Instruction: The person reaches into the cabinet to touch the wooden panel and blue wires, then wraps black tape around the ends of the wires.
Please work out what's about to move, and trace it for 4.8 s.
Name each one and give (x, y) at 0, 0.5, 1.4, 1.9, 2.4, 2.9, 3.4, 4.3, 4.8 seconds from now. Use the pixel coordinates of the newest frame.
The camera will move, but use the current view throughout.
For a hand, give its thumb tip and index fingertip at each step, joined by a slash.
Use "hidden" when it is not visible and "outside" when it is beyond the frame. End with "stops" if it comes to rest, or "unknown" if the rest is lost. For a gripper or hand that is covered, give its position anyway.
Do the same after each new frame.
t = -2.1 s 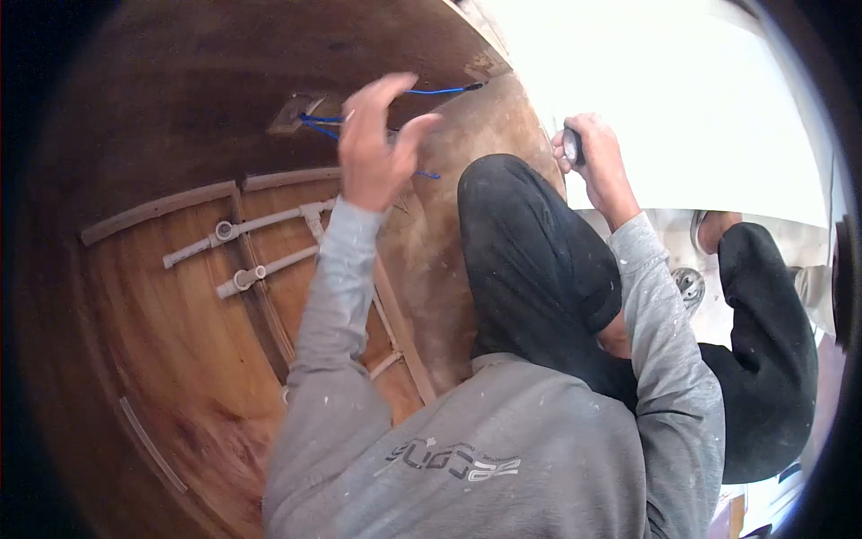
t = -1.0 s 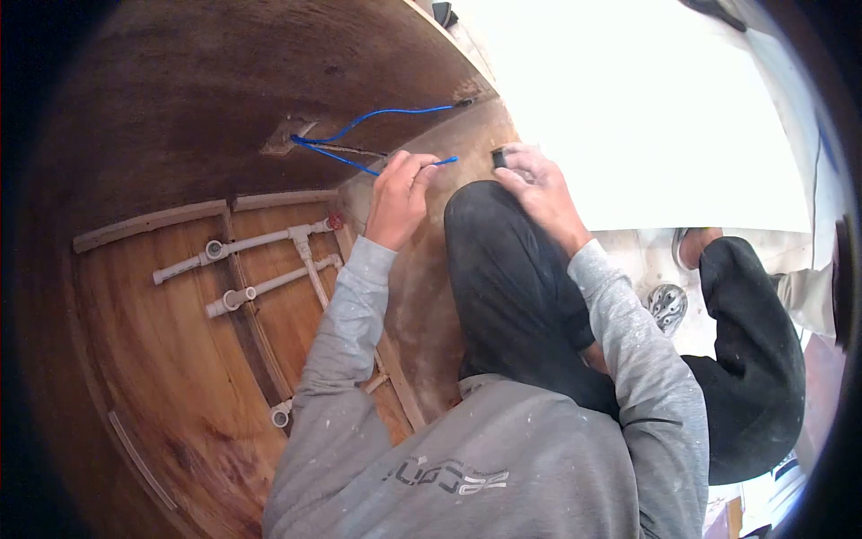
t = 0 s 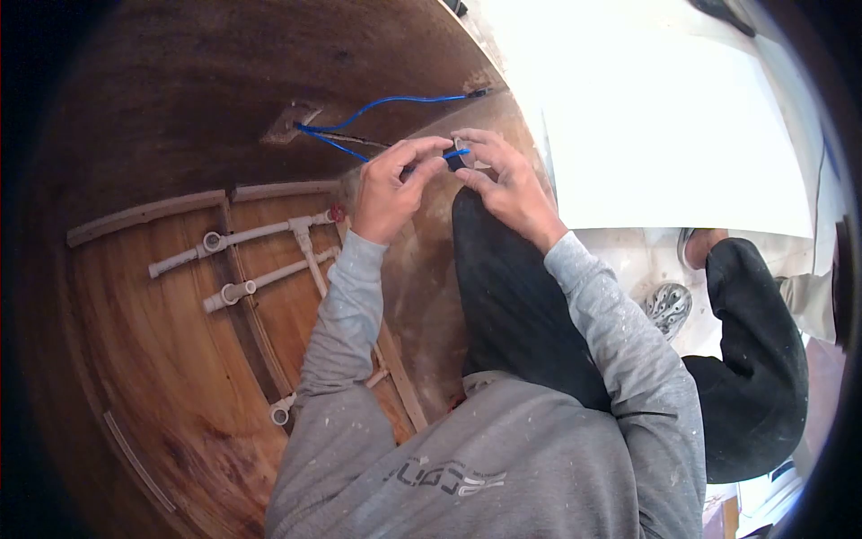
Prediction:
black electrical tape roll: (455, 154) (464, 148) (468, 151) (469, 154) (453, 132) (462, 140) (468, 154) (446, 153) (406, 148)
blue wire: (388, 168) (390, 168) (382, 166) (374, 165) (376, 169) (376, 167) (371, 171) (357, 176) (358, 166)
left hand: (439, 161)/(442, 141) (441, 162)/(447, 140) (437, 156)/(445, 141) (440, 144)/(444, 128) (440, 163)/(438, 153) (441, 151)/(446, 139) (437, 139)/(436, 132) (425, 149)/(421, 142) (439, 153)/(431, 146)
right hand: (459, 174)/(457, 159) (468, 169)/(466, 155) (474, 172)/(473, 157) (466, 179)/(472, 161) (457, 109)/(459, 143) (466, 157)/(471, 166) (473, 176)/(477, 178) (453, 168)/(463, 191) (400, 148)/(440, 164)

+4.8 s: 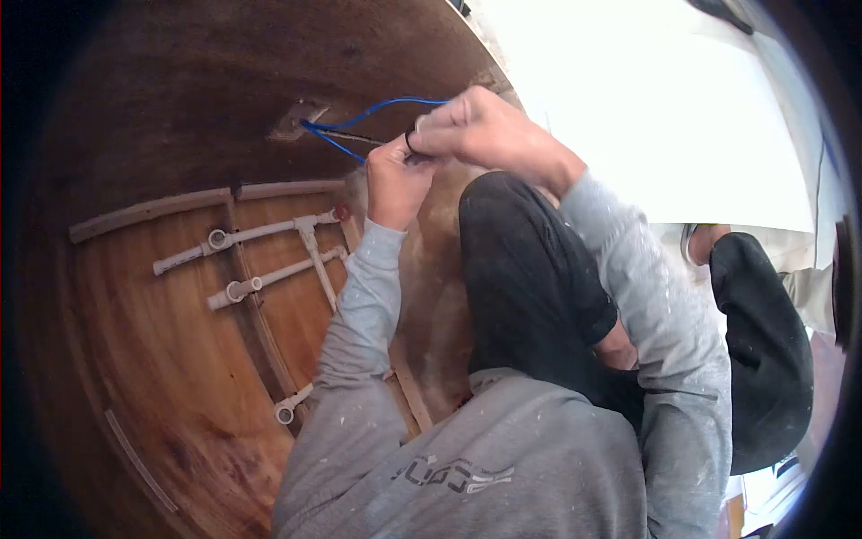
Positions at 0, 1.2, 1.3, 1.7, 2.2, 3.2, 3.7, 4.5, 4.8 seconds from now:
black electrical tape roll: (416, 141) (423, 131) (433, 124) (458, 157) (445, 147) (456, 147) (453, 162) (449, 125) (480, 162)
right hand: (410, 142)/(449, 158) (411, 122)/(438, 148) (416, 104)/(450, 140) (451, 177)/(442, 181) (442, 157)/(449, 182) (458, 178)/(458, 159) (451, 182)/(461, 193) (445, 111)/(466, 149) (484, 169)/(499, 187)

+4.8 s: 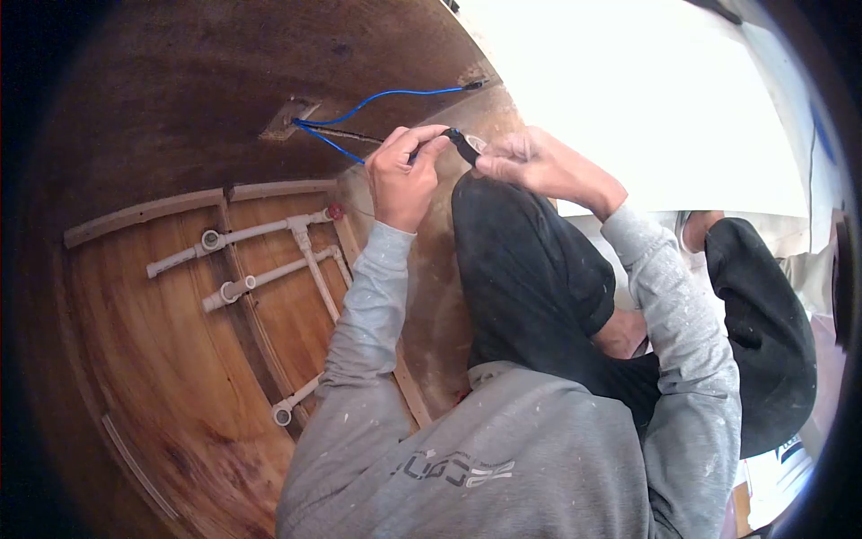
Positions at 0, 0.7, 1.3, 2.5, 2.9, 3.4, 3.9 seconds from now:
black electrical tape roll: (471, 152) (464, 164) (449, 131) (476, 136) (504, 125) (553, 107) (623, 89)
blue wire: (366, 163) (369, 169) (364, 167) (375, 169) (374, 168) (340, 173) (363, 159)
left hand: (442, 138)/(439, 130) (445, 151)/(440, 149) (441, 152)/(433, 150) (454, 133)/(451, 131) (445, 120)/(446, 118) (399, 111)/(404, 116) (454, 132)/(430, 121)
right hand: (475, 158)/(491, 177) (464, 158)/(500, 192) (455, 123)/(471, 155) (464, 131)/(472, 127) (461, 130)/(461, 135) (424, 266)/(428, 262) (649, 54)/(611, 59)

